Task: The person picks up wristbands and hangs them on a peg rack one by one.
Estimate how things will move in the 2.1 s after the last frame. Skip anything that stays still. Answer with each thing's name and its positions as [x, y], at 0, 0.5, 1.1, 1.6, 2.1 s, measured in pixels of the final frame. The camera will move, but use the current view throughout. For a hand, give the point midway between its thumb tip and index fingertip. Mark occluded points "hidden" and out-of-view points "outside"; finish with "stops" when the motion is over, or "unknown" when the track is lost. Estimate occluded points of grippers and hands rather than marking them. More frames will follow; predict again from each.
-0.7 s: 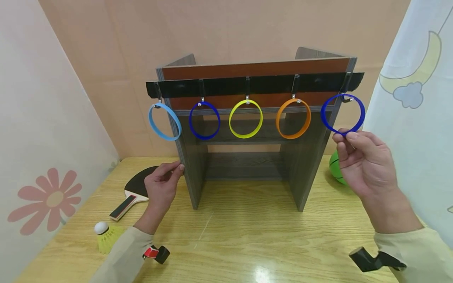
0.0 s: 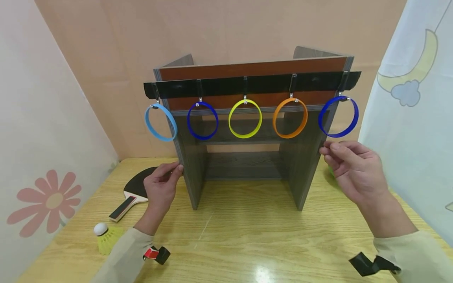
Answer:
left hand: [182, 167] [182, 167] [178, 184] [175, 192] [178, 192]
right hand: [340, 148] [320, 181] [329, 194] [339, 184] [338, 186]

